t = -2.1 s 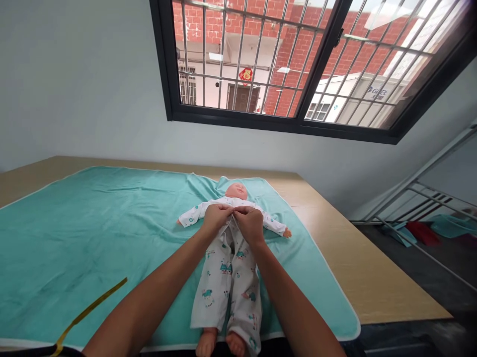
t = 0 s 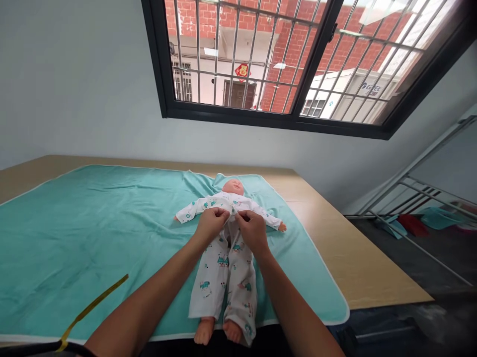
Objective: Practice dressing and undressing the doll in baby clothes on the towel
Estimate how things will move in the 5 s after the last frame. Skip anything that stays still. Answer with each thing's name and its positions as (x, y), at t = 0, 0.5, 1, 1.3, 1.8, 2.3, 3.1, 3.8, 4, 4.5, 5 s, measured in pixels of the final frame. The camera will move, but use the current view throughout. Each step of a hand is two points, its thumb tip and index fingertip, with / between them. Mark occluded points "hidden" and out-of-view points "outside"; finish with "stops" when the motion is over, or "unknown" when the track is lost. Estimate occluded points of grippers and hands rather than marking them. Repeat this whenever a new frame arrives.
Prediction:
baby doll in white patterned pajamas: (230, 229) (229, 232) (230, 232) (230, 232) (230, 233) (229, 232) (229, 232) (230, 231) (228, 234) (231, 232) (234, 216)
left hand: (228, 214)/(228, 221) (230, 216)/(231, 221) (231, 215)/(233, 215) (226, 217)/(228, 209) (229, 217)/(228, 206) (226, 218)/(229, 209) (227, 219)/(223, 210) (221, 231)/(223, 231) (227, 236)/(233, 238) (202, 212)/(205, 202) (199, 205)/(202, 201)
right hand: (237, 216)/(234, 217) (234, 216)/(230, 215) (232, 218)/(228, 217) (230, 219)/(227, 218) (231, 220)/(230, 213) (230, 221)/(228, 209) (230, 218)/(230, 222) (244, 232)/(241, 234) (234, 244)/(233, 250) (250, 212)/(246, 200) (244, 198)/(242, 193)

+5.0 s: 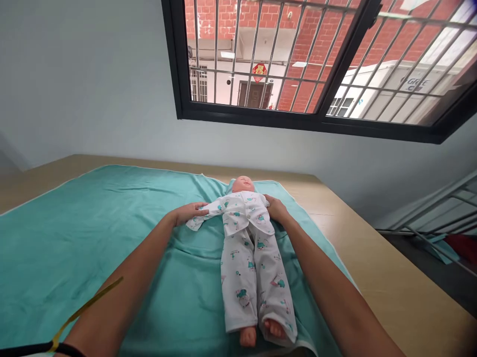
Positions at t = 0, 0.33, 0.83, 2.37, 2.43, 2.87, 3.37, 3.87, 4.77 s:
baby doll in white patterned pajamas: (247, 226) (246, 228) (245, 230) (242, 227) (241, 227) (240, 229) (242, 231) (240, 233) (248, 224)
left hand: (211, 215)/(214, 209) (225, 218)/(231, 204) (234, 212)/(235, 196) (243, 239)/(221, 220) (245, 248)/(223, 228) (244, 295)/(219, 250) (244, 231)/(242, 216) (219, 185)/(217, 179) (233, 195)/(234, 188)
right hand: (260, 208)/(258, 201) (259, 214)/(259, 209) (260, 213)/(259, 197) (260, 291)/(252, 292) (259, 291)/(253, 290) (254, 307)/(256, 269) (258, 231)/(257, 217) (275, 190)/(284, 189) (274, 211)/(271, 191)

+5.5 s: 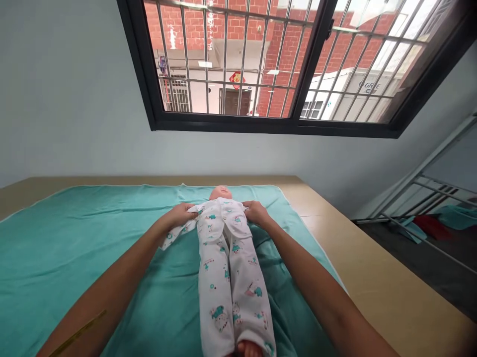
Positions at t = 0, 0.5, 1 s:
left hand: (199, 216)/(200, 218) (200, 236)/(200, 220) outside/(203, 343)
right hand: (243, 213)/(239, 209) (250, 241)/(249, 225) outside/(265, 320)

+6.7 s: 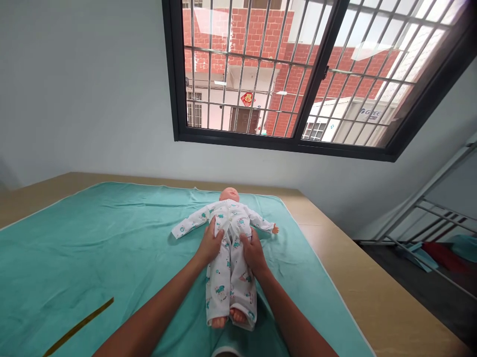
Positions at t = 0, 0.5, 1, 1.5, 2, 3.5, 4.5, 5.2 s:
baby doll in white patterned pajamas: (230, 235) (175, 246) (168, 240) (235, 238) (233, 237) stops
left hand: (222, 230)/(215, 216) (160, 232)/(156, 218) (144, 235)/(141, 218) (226, 230)/(223, 216) (227, 204)/(227, 206) (232, 203)/(230, 210) (233, 204)/(228, 208) (234, 203)/(232, 208)
right hand: (243, 233)/(244, 225) (190, 239)/(195, 224) (177, 243)/(186, 222) (248, 241)/(251, 225) (244, 205)/(239, 203) (231, 205)/(232, 211) (232, 205)/(235, 212) (234, 205)/(238, 212)

